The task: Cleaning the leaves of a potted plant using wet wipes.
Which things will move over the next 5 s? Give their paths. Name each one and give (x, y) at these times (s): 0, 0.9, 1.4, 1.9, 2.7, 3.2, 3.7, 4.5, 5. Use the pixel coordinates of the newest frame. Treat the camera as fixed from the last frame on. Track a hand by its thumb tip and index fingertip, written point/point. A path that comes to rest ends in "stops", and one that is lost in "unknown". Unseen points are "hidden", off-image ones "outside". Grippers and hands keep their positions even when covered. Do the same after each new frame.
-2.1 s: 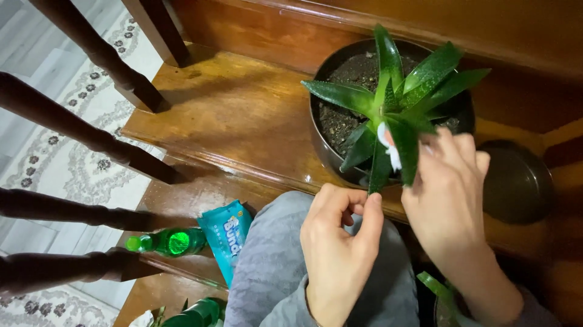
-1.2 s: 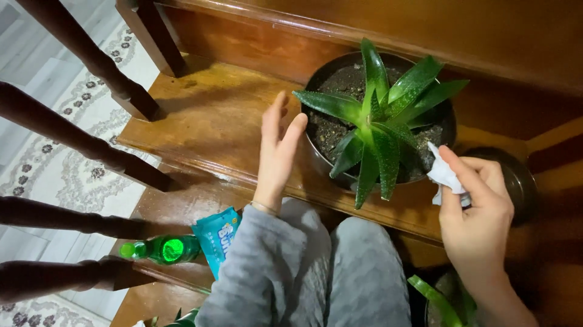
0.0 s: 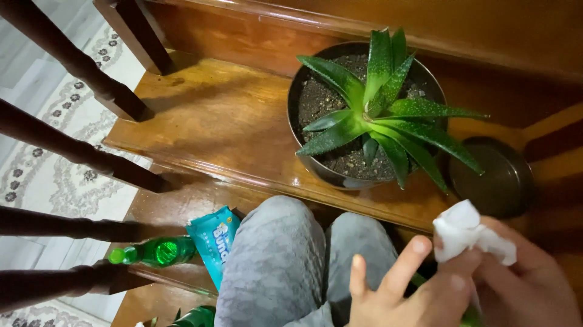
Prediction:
crumpled white wet wipe: (469, 233) (383, 144) (378, 144) (385, 169) (339, 128) (310, 152) (365, 158) (435, 210) (447, 142)
left hand: (465, 297)/(473, 278) (402, 209)/(399, 192) (394, 207)/(398, 196) (301, 154)/(299, 158) (299, 148)/(301, 158) (301, 148)/(302, 157) (290, 156)/(289, 160) (381, 243)/(394, 235) (433, 208)/(435, 200)
right hand: (485, 226)/(480, 191) (398, 169)/(390, 145) (392, 154)/(392, 157) (414, 171)/(380, 149) (348, 140)/(345, 125) (316, 162)/(309, 139) (379, 171)/(367, 146) (436, 218)/(439, 205) (436, 145)/(433, 126)

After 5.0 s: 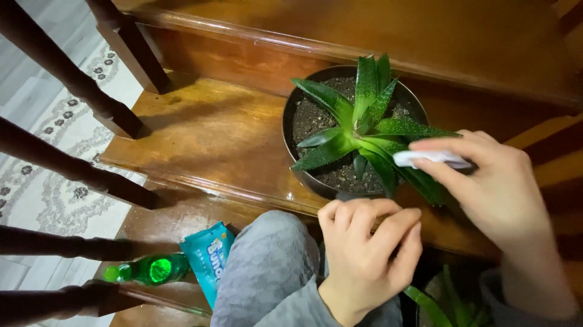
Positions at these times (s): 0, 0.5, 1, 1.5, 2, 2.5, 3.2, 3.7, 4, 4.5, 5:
crumpled white wet wipe: (428, 159) (420, 152) (509, 110) (391, 125) (514, 192) (415, 194) (441, 160) (381, 168) (379, 180) (421, 204) (405, 184)
left hand: (417, 219)/(417, 212) (406, 220)/(402, 217) (434, 150)/(431, 129) (420, 165)/(429, 153) (253, 119)/(253, 111) (283, 103)/(300, 89) (319, 201)/(307, 187) (378, 213)/(356, 199) (370, 205)/(353, 194) (385, 180)/(368, 186) (336, 187)/(332, 179)
right hand: (419, 161)/(415, 145) (407, 161)/(429, 126) (499, 106)/(503, 90) (384, 132)/(404, 114) (497, 199)/(522, 177) (423, 197)/(416, 177) (445, 152)/(440, 148) (388, 176)/(375, 167) (394, 181)/(370, 173) (419, 201)/(412, 174) (388, 165)/(389, 153)

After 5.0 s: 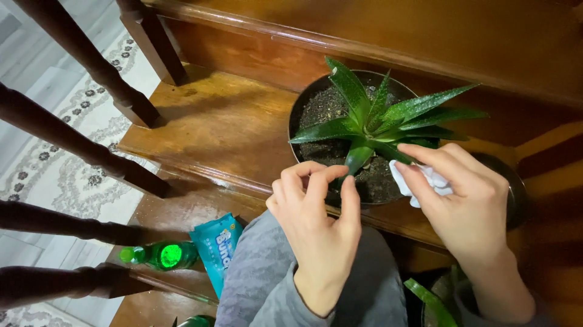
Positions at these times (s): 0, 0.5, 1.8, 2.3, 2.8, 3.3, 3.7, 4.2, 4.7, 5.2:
crumpled white wet wipe: (418, 180) (426, 181) (453, 168) (355, 175) (361, 165) (358, 167) (356, 149) (356, 151) (362, 149) (376, 145)
left hand: (349, 179)/(345, 171) (360, 174)/(343, 171) (349, 187)/(336, 153) (345, 195)/(338, 149) stops
right hand: (401, 161)/(403, 149) (410, 162)/(411, 149) (443, 151)/(442, 144) (350, 192)/(350, 186) (384, 162)/(360, 160) (377, 165)/(354, 158) (367, 178)/(354, 182) (367, 180)/(354, 183) (381, 172)/(357, 175) (388, 150)/(372, 156)

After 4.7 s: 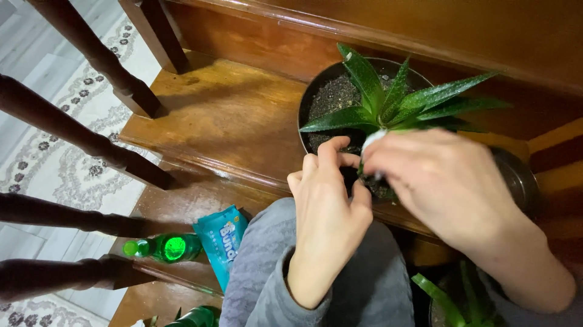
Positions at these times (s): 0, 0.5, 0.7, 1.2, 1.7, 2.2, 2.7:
crumpled white wet wipe: (373, 142) (390, 138) (441, 136) (479, 189) (420, 170) (414, 169) (498, 179)
left hand: (355, 189)/(350, 144) (354, 187)/(349, 142) (361, 186)/(350, 146) (416, 176)/(353, 135) (362, 128)/(352, 139) (358, 130)/(352, 140) (359, 141)/(351, 150)
right hand: (393, 166)/(368, 169) (403, 144)/(386, 150) (457, 130)/(444, 142) (491, 177)/(470, 178) (402, 167)/(402, 169) (385, 152)/(399, 169) (444, 169)/(446, 169)

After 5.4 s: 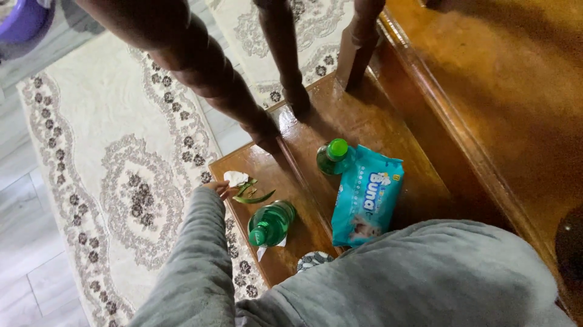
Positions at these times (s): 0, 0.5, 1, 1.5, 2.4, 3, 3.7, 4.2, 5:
green succulent in a dark round pot: (572, 250) (572, 250) (572, 250) (572, 250) outside outside outside outside outside
left hand: (230, 183)/(221, 184) (228, 165)/(224, 164) (300, 163)/(304, 152) outside outside outside outside outside outside

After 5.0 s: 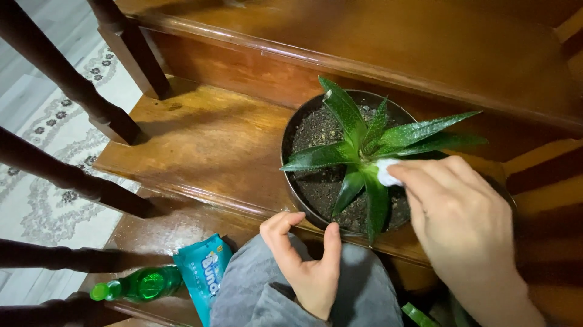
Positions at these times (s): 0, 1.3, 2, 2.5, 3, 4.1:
green succulent in a dark round pot: (360, 162) (363, 166) (362, 167) (369, 167) (375, 172) (375, 172)
crumpled white wet wipe: (389, 172) (467, 142) (471, 212) (474, 197) (454, 218) outside
left hand: (329, 224)/(303, 218) (330, 227)/(303, 221) (385, 252)/(338, 225) (388, 217)/(362, 218) (429, 250)/(414, 237) (449, 314)/(447, 315)
right hand: (409, 180)/(389, 169) (490, 144)/(469, 133) (489, 217)/(473, 205) (488, 199)/(473, 188) (470, 225)/(466, 204) outside

